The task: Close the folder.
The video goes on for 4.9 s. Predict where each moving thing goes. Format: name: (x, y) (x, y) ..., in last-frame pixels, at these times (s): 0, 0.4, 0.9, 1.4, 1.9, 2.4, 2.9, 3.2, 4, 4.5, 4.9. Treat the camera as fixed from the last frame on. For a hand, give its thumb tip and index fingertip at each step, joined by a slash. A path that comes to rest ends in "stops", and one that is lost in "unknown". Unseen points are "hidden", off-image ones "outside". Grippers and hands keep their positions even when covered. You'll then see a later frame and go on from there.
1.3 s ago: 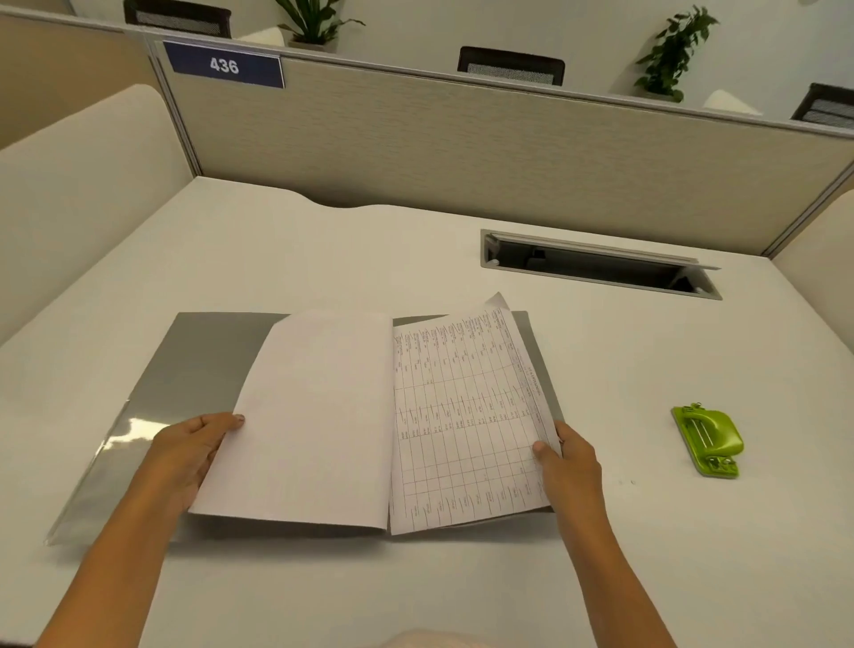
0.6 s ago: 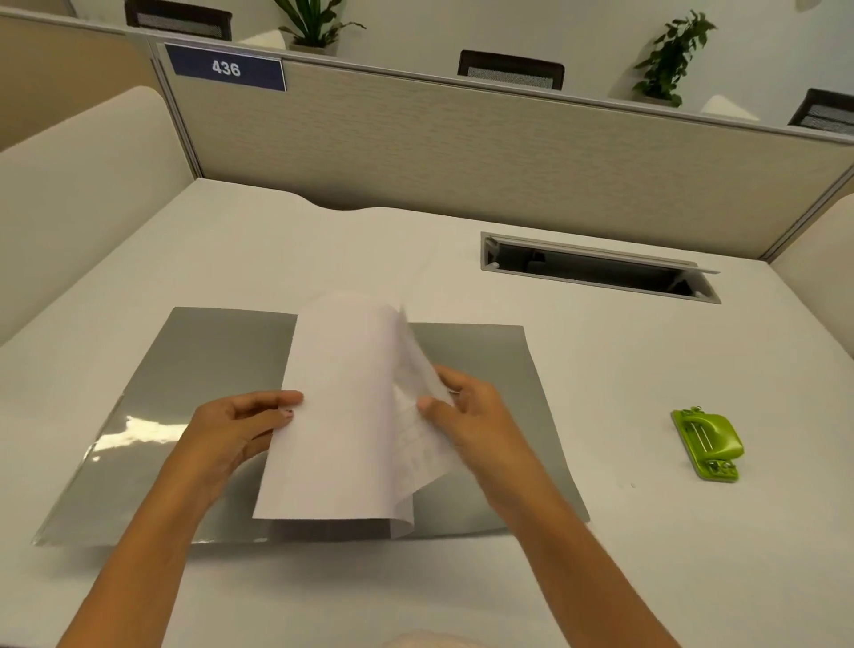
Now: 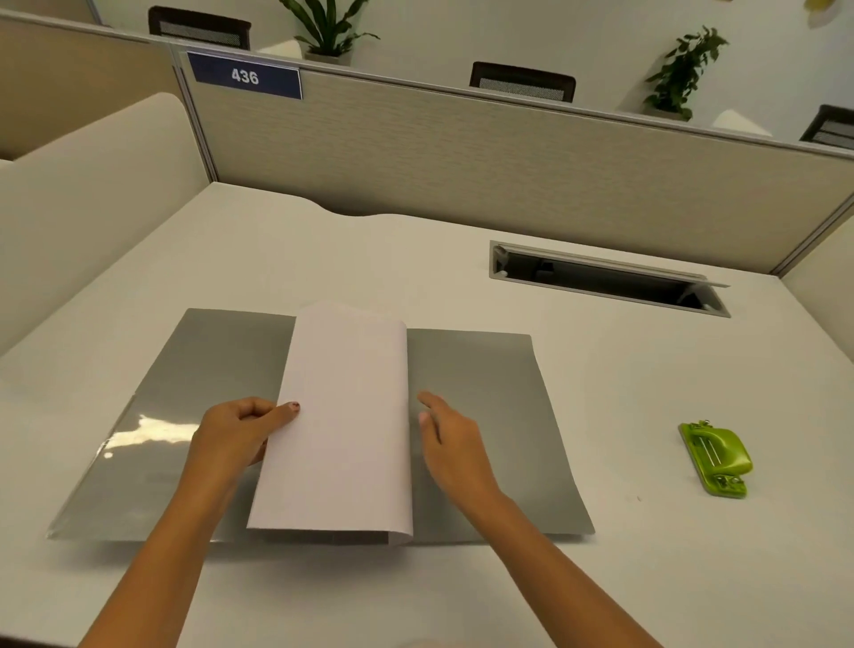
gray ring binder folder: (350, 425) (350, 425) (350, 425) (350, 425) (350, 425) (350, 425) (350, 425) (350, 425) (350, 425) (349, 443) (350, 451)
stack of printed paper sheets: (340, 425) (324, 433) (331, 422) (471, 432) (470, 438) (469, 439) (472, 440) (473, 440) (469, 434) stops
left hand: (296, 403)/(290, 417) (270, 427)/(263, 438) (291, 398)/(284, 391) (468, 395)/(459, 381) (405, 419)/(381, 375) (387, 419)/(379, 378) (381, 419)/(378, 378) (381, 419)/(380, 378) (316, 456)/(268, 420) (184, 500)/(95, 563) (139, 518)/(175, 473)
right hand: (425, 413)/(419, 393) (440, 450)/(449, 414) (444, 450)/(447, 416) (483, 432)/(481, 438) (523, 410)/(511, 428) (521, 420)/(513, 424) (520, 412)/(520, 419) (526, 413)/(528, 424) (431, 461)/(450, 417) (432, 460)/(450, 419) (444, 460)/(456, 426)

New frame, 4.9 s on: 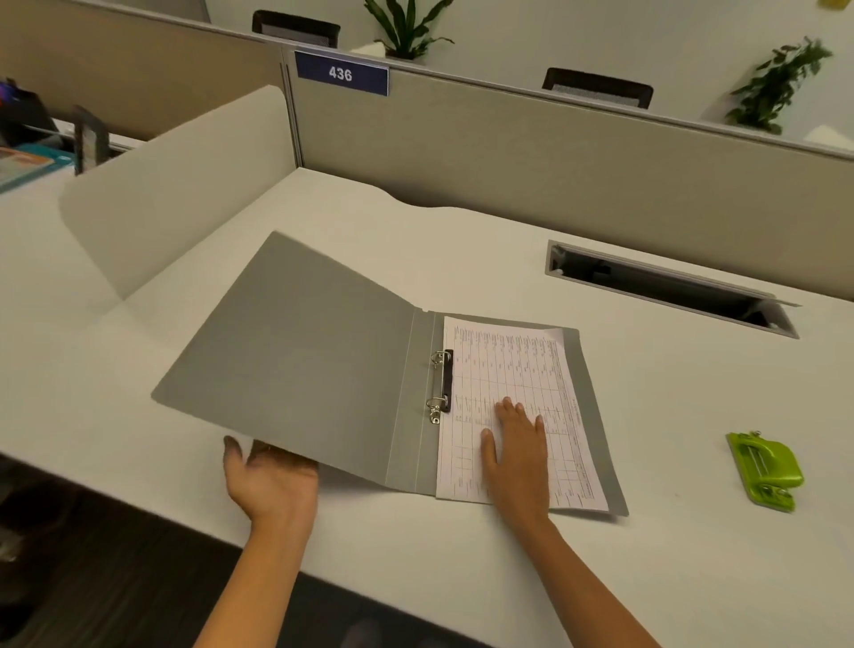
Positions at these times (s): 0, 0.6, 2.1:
gray ring binder folder: (411, 398) (431, 396) (499, 382)
left hand: (239, 425)/(269, 395) (408, 337)/(418, 318) (504, 400)/(493, 359)
right hand: (488, 429)/(501, 401) (514, 418)/(511, 403) (549, 400)/(583, 383)

